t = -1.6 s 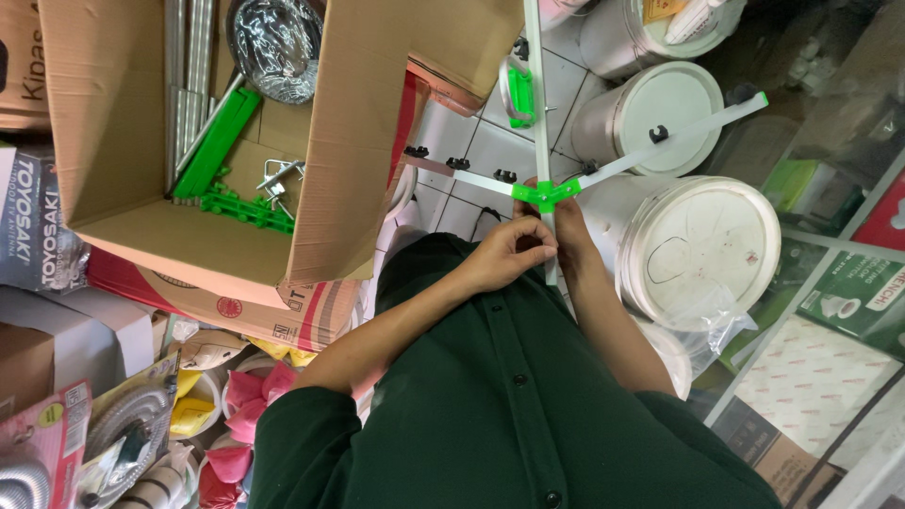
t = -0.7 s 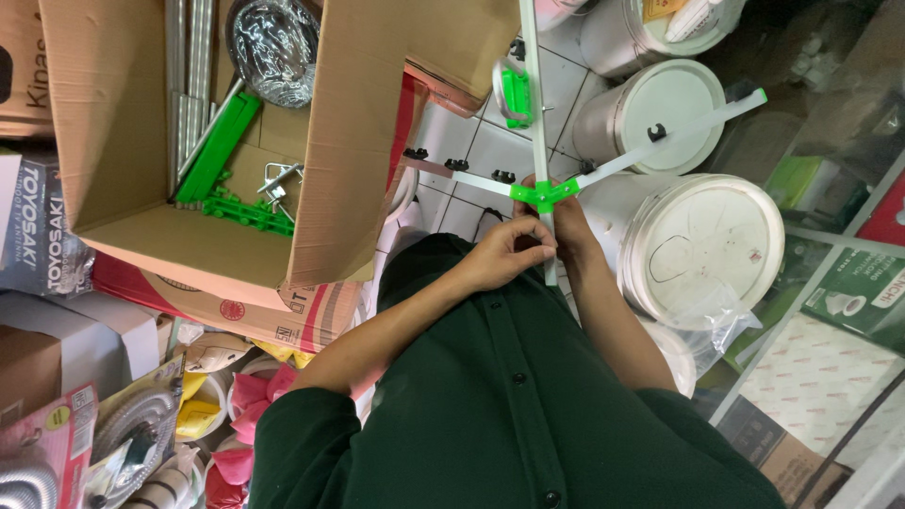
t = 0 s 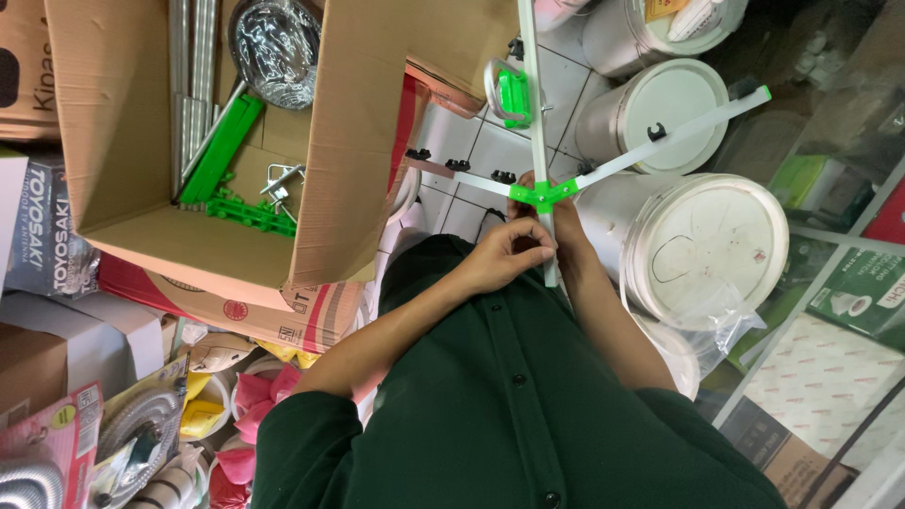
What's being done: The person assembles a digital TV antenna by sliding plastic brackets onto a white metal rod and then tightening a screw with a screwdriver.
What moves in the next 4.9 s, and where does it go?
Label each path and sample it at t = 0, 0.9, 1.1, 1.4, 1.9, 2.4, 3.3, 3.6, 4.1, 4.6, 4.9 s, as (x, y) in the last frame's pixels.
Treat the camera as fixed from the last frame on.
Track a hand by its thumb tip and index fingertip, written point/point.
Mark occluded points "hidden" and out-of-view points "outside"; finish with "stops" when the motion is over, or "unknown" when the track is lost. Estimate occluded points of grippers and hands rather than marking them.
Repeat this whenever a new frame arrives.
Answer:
TV antenna with white rod and green brackets: (539, 148) (530, 144) (525, 143) (518, 143) (516, 143) (511, 140) (496, 133) (488, 129) (489, 130) stops
left hand: (547, 252)/(548, 249) (538, 246)/(536, 244) (531, 246)/(530, 241) (522, 244)/(523, 241) (507, 230)/(507, 228) (488, 191)/(487, 188) (481, 187)/(483, 189) stops
right hand: (531, 188)/(524, 192) (543, 184)/(522, 184) (523, 190)/(518, 180) (528, 181)/(518, 183) (511, 190)/(511, 184) (507, 188)/(502, 187) (509, 188)/(509, 183) (506, 189)/(503, 184) (506, 188)/(507, 182) (505, 190)/(504, 187) (515, 188)/(505, 180)

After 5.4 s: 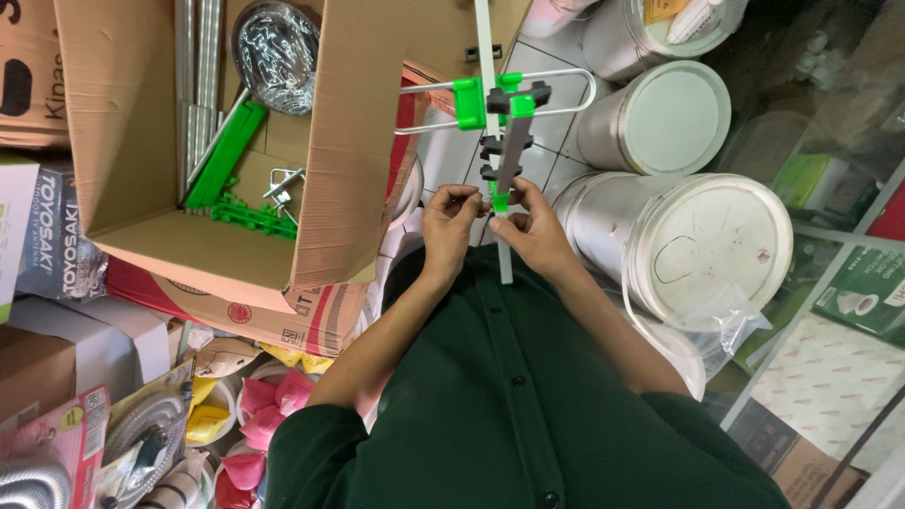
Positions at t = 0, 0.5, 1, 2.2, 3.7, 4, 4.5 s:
left hand: (476, 195)/(476, 191) (476, 195)/(476, 190) (487, 194)/(489, 192) (493, 195)/(493, 190) (492, 192)/(490, 192) (493, 191)/(491, 191) (494, 188)/(508, 192)
right hand: (494, 223)/(504, 180) (502, 221)/(507, 184) (506, 221)/(514, 184) (509, 219)/(509, 194) stops

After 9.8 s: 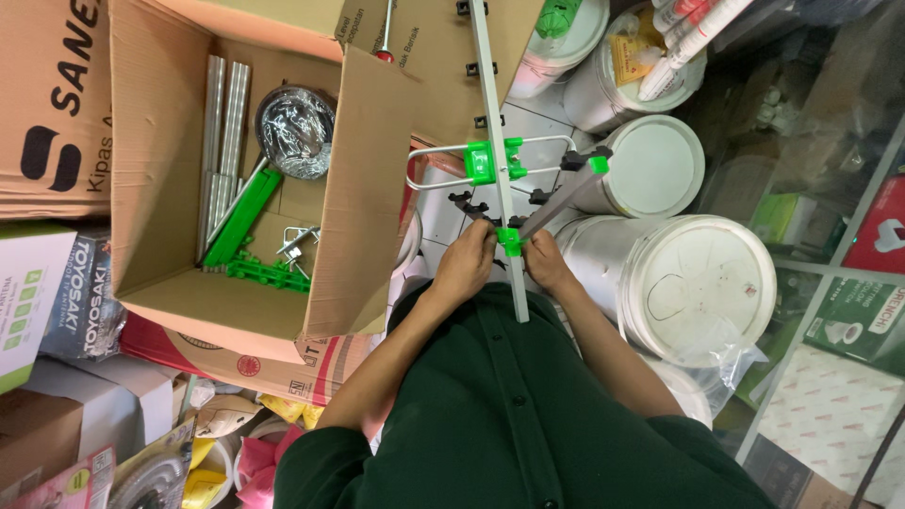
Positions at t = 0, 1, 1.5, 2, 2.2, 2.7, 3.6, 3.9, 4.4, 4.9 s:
left hand: (495, 238)/(490, 235) (495, 240)/(490, 233) (497, 240)/(492, 232) (496, 251)/(496, 235) (499, 263)/(497, 235) (493, 248)/(494, 238) stops
right hand: (515, 235)/(510, 244) (519, 234)/(511, 242) (520, 232)/(515, 235) (522, 236)/(518, 226) (520, 236)/(518, 231) (514, 239)/(512, 245) (517, 234)/(510, 228) stops

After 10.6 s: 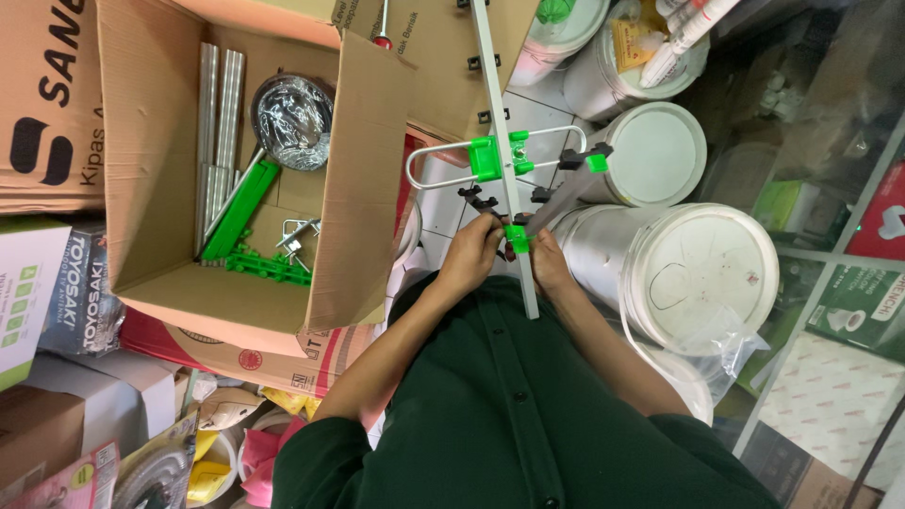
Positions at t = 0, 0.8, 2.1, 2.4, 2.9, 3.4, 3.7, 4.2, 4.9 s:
TV antenna with white rod and green brackets: (509, 178) (485, 161) (455, 109) (448, 109) (479, 151) (497, 163) (490, 157) stops
screwdriver with stars-and-stripes handle: (383, 34) (383, 34) outside outside (564, 18) (583, 207) (598, 228) (586, 233) (585, 233)
left hand: (500, 233)/(500, 228) (503, 221)/(471, 177) (379, 70)/(350, 44) (385, 89)/(363, 54) (434, 195)/(443, 162) (508, 244)/(493, 211) (481, 224)/(485, 214) (482, 218)/(479, 217) (485, 218)/(481, 217)
right hand: (522, 228)/(507, 223) (501, 226)/(497, 204) (369, 57)/(360, 35) (372, 20)/outside (575, 57)/(589, 7) (599, 247)/(606, 208) (628, 254)/(625, 227) (622, 257)/(614, 231) (621, 255)/(613, 230)

